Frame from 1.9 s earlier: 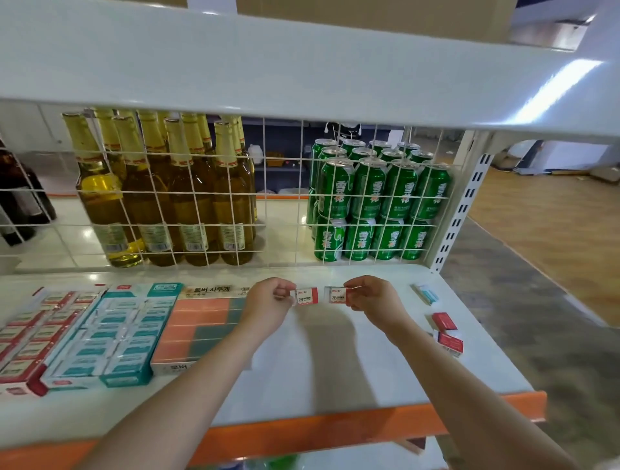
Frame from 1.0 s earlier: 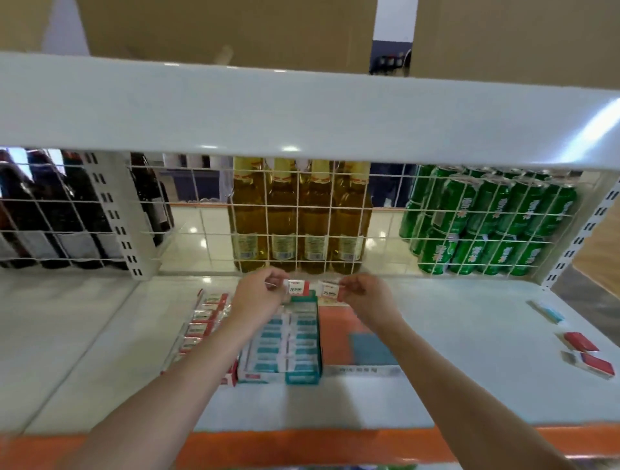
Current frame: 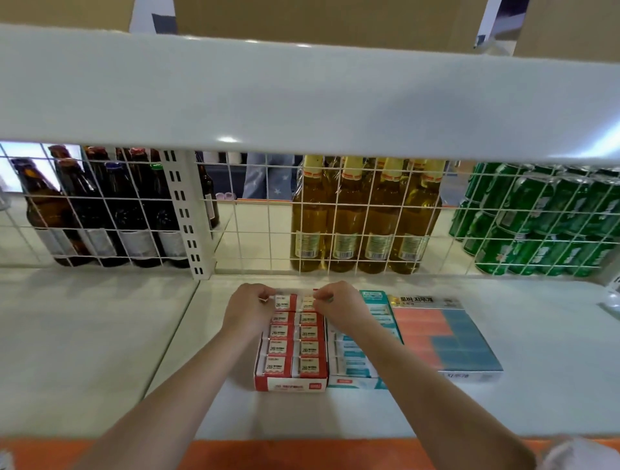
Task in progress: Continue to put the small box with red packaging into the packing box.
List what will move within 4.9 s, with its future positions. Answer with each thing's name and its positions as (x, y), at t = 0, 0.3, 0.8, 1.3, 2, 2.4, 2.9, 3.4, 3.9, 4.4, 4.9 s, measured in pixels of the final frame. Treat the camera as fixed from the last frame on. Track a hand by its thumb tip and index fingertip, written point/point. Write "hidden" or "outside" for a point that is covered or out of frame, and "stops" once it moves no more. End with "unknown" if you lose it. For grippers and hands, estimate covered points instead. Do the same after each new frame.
small red and white eraser box: outside outside outside outside outside outside outside outside outside (603, 334) (595, 342)
left hand: (275, 292)/(279, 293) (287, 297)/(295, 299) (321, 299)/(324, 290) (455, 313)/(458, 307) (610, 348)/(596, 329) outside outside outside outside (605, 329)/(616, 323) (612, 343)/(613, 332)
right hand: (313, 299)/(311, 293) (302, 310)/(310, 304) (348, 300)/(345, 288) (508, 322)/(493, 312) outside outside outside outside outside outside outside

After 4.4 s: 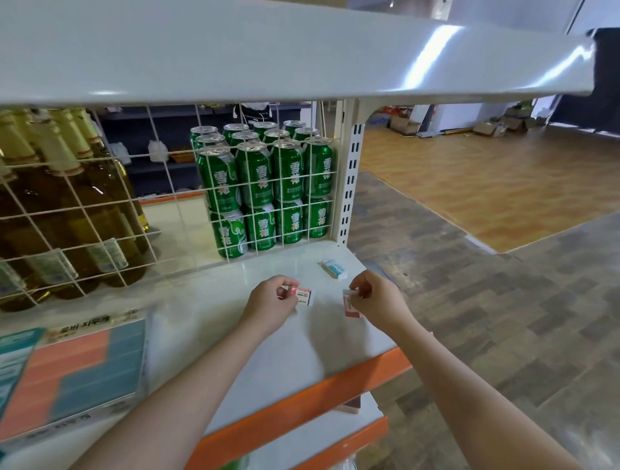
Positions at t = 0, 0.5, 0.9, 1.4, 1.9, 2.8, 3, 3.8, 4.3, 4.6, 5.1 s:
small red and white eraser box: (351, 303) (349, 303) (339, 300) (325, 304) (307, 302) (193, 299) (135, 304) outside outside outside outside
small red and white eraser box: (301, 296) (297, 305) (290, 304) (284, 319) (275, 310) (159, 312) (90, 318) outside outside outside outside
left hand: (290, 293)/(300, 285) (295, 306)/(303, 293) (286, 303)/(293, 285) (276, 323)/(279, 301) (260, 310)/(267, 300) (138, 307)/(156, 292) (69, 314)/(89, 298) outside outside outside outside
right hand: (357, 296)/(351, 288) (361, 291)/(347, 283) (340, 301)/(334, 289) (341, 299)/(330, 292) (323, 300)/(315, 291) (223, 303)/(211, 293) (164, 307)/(156, 296) outside outside outside outside

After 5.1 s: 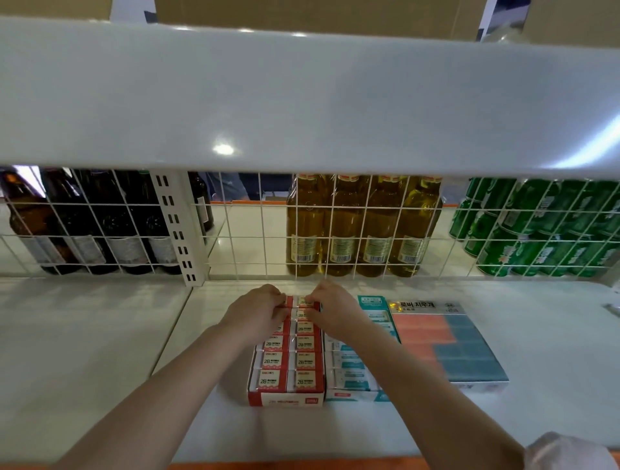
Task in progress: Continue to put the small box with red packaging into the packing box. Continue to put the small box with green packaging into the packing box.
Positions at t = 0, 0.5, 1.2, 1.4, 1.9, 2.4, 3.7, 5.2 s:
small red and white eraser box: (303, 302) hidden hidden hidden hidden hidden (321, 303) hidden
small green and white eraser box: (614, 309) (614, 309) (614, 309) (614, 309) (619, 315) (581, 309) (399, 305) (341, 317)
left hand: (290, 303)/(287, 299) (359, 301)/(360, 296) (528, 323)/(523, 318) (544, 322)/(538, 317) (544, 319)/(536, 315) (546, 312)/(538, 304) (372, 339)/(366, 328) (341, 321)/(342, 317)
right hand: (303, 303)/(304, 299) (419, 310)/(410, 292) outside/(602, 330) outside outside (610, 321)/(600, 309) (419, 309)/(411, 290) (349, 315)/(341, 308)

